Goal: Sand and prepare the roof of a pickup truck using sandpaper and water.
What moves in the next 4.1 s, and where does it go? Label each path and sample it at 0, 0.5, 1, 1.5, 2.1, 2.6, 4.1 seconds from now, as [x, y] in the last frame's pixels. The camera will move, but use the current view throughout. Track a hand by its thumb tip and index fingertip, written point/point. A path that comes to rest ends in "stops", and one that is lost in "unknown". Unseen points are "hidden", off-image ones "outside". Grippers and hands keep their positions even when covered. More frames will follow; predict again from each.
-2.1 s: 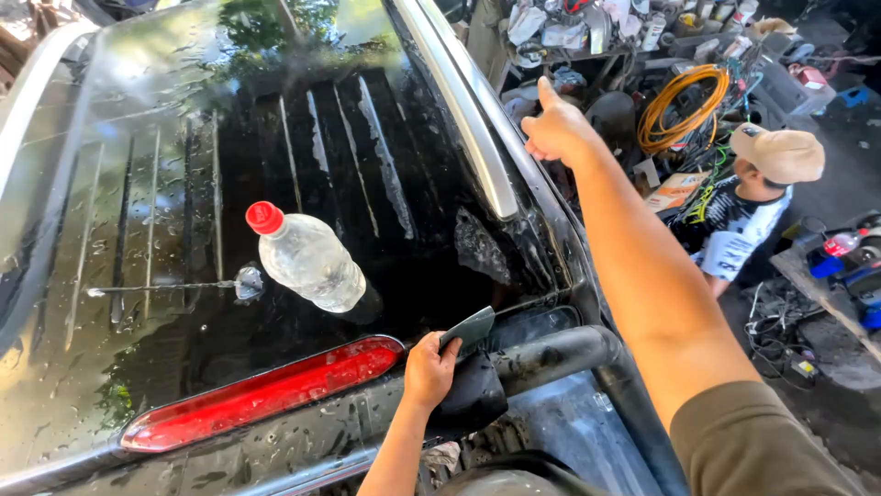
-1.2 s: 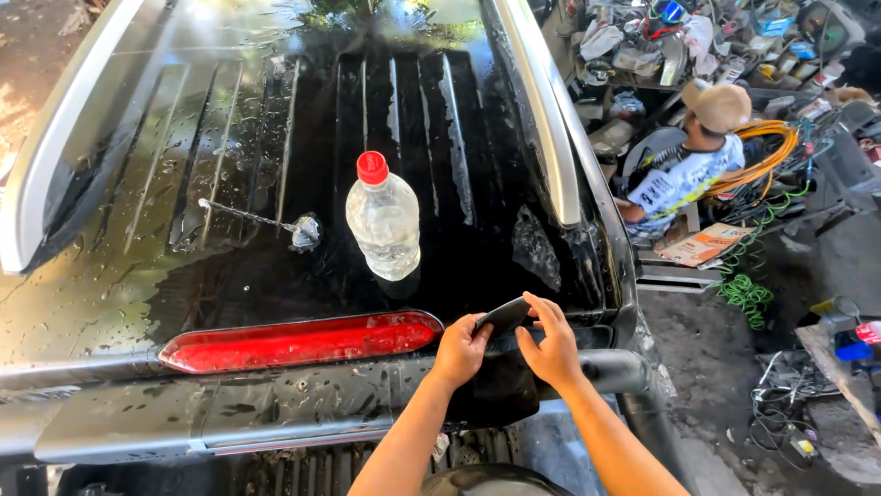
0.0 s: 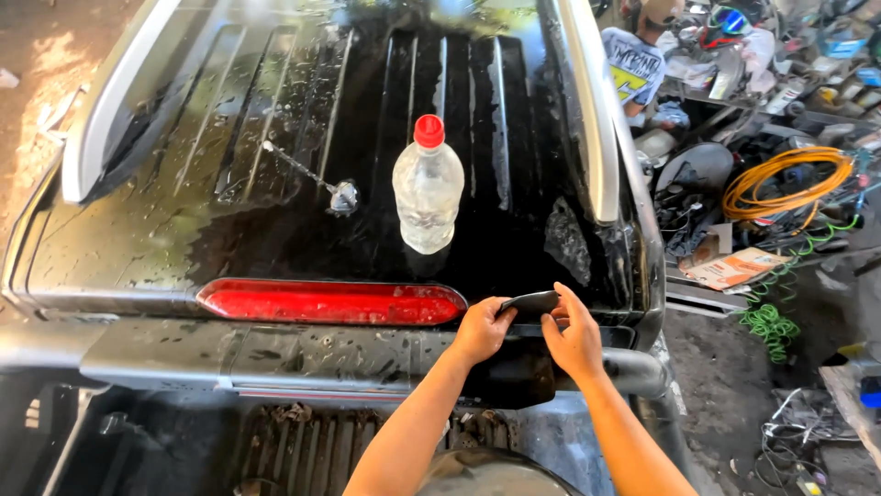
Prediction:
right hand: [543, 316]/[556, 283] [542, 314]/[554, 282] [540, 312]/[550, 280] [538, 311]/[550, 280] [559, 280]/[581, 253] [631, 147]/[671, 113] [752, 138]/[759, 93]

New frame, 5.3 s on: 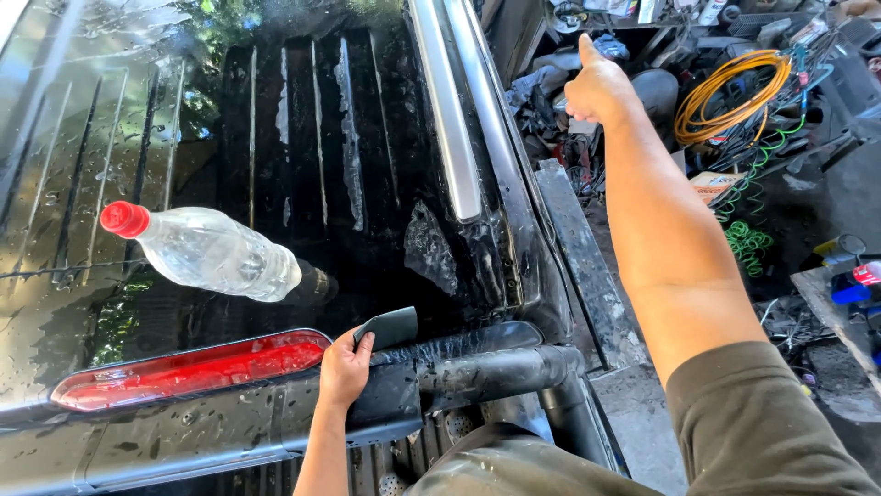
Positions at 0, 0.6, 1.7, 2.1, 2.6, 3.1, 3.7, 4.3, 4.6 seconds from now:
worn folded gray-green sandpaper: [387, 329] [384, 330] [383, 328] [382, 331] [383, 326] [382, 328] [381, 323] [364, 329] [367, 327]
left hand: [371, 333]/[372, 326] [368, 334]/[369, 325] [367, 333]/[369, 325] [366, 333]/[367, 325] [367, 333]/[368, 325] [366, 333]/[368, 326] [368, 337]/[368, 328] [346, 355]/[338, 349] [340, 351]/[335, 346]
right hand: [580, 94]/[585, 32] [581, 97]/[587, 36] [576, 104]/[590, 38] [576, 99]/[592, 34] [573, 106]/[592, 40] [573, 106]/[591, 37] [402, 310]/[379, 267] [392, 319]/[387, 305] [395, 316]/[392, 309]

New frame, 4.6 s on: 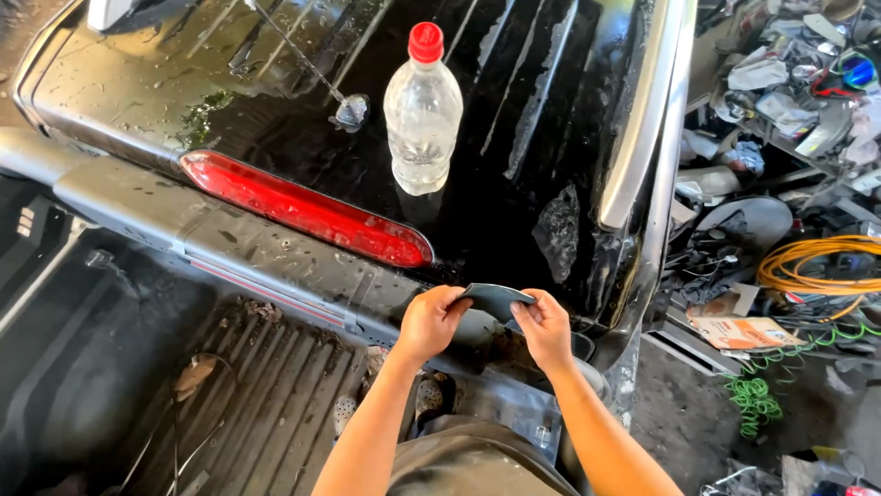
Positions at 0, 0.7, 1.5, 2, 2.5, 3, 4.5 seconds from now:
worn folded gray-green sandpaper: [496, 299] [490, 305] [482, 305] [482, 299] [458, 321] [470, 311] [512, 286]
fresh gray sandpaper sheet: hidden hidden hidden [695, 191] [701, 275] [718, 326] [452, 316]
left hand: [470, 304]/[469, 297] [478, 315]/[454, 321] [472, 315]/[447, 323] [476, 302]/[474, 296] [465, 306]/[465, 302] [467, 303]/[460, 304] [428, 310]/[441, 294]
right hand: [514, 306]/[515, 298] [524, 299]/[518, 310] [698, 252]/[701, 247] [697, 243]/[720, 237] [747, 264]/[723, 268] [677, 329]/[682, 332] [473, 342]/[478, 317]

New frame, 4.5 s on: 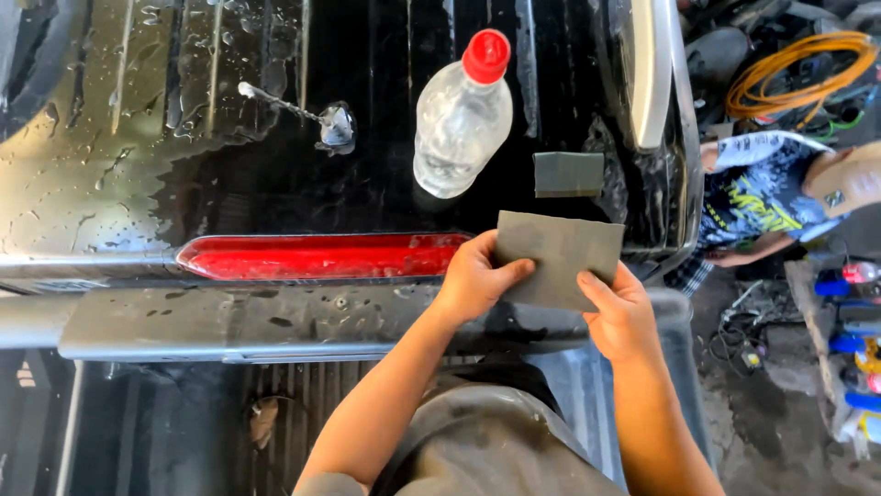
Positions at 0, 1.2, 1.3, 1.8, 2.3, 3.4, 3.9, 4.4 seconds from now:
fresh gray sandpaper sheet: [559, 260] outside outside outside [228, 493] [234, 292] [226, 276] [203, 215]
left hand: [531, 265]/[528, 243] [456, 492]/[462, 486] outside outside [206, 479]/[209, 474] [202, 282]/[200, 286] [207, 250]/[212, 250] [126, 242]/[185, 200]
right hand: [587, 274]/[576, 249] [485, 494]/[480, 473] outside/[471, 487] outside [251, 473]/[254, 466] [264, 315]/[266, 311] [260, 251]/[265, 253] [240, 235]/[242, 237]

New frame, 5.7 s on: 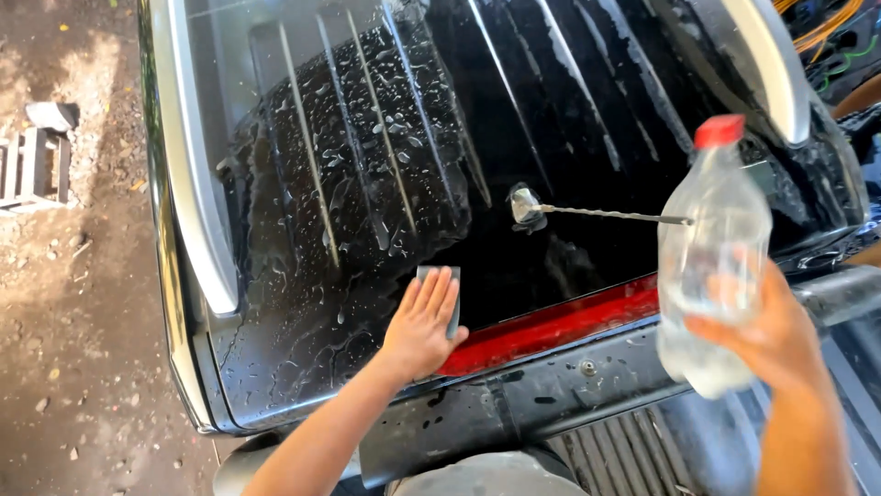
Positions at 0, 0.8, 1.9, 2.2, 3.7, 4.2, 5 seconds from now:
fresh gray sandpaper sheet: [440, 298] [429, 200] [438, 244] [422, 159] [435, 175] [455, 194] [434, 134]
clear plastic water bottle with red cap: [713, 265] [575, 287] [598, 298] [601, 303] [599, 317] [608, 315] [662, 321]
left hand: [463, 336]/[451, 283] [461, 209]/[442, 169] [464, 253]/[445, 208] [452, 166]/[427, 135] [461, 190]/[452, 153] [480, 219]/[473, 179] [465, 142]/[444, 112]
right hand: [691, 324]/[733, 255] [582, 325]/[599, 244] [605, 336]/[623, 256] [608, 337]/[629, 258] [603, 349]/[632, 276] [614, 349]/[649, 276] [673, 355]/[701, 288]

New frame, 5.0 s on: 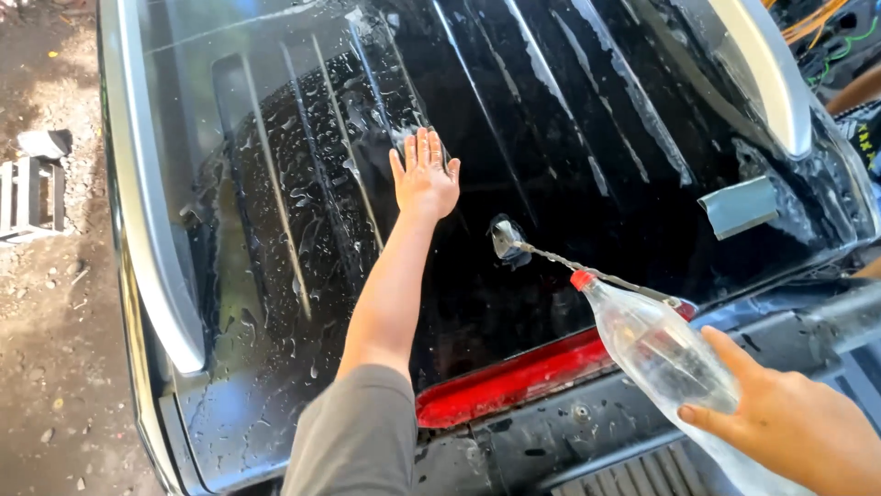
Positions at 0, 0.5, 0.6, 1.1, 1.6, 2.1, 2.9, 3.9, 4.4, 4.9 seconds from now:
fresh gray sandpaper sheet: [423, 158] [421, 190] [440, 235] [456, 251] [450, 269] [448, 271] [444, 282] [498, 304] [511, 313] [439, 265]
clear plastic water bottle with red cap: [674, 369] [659, 354] [666, 350] [725, 348] [700, 104] [578, 224] stops
left hand: [456, 165]/[433, 134] [454, 190]/[429, 158] [474, 244]/[448, 209] [493, 256]/[464, 220] [484, 284]/[458, 245] [482, 286]/[459, 243] [457, 330]/[464, 282] [497, 353]/[513, 309] [523, 353]/[537, 308] [460, 301]/[460, 252]
right hand: [687, 409]/[719, 329] [684, 394]/[689, 302] [691, 390]/[694, 295] [738, 380]/[765, 293] [622, 160]/[682, 116] [627, 198]/[698, 147] [567, 402]/[601, 388] [544, 405]/[568, 383] [542, 413]/[569, 401] [539, 407]/[566, 394]

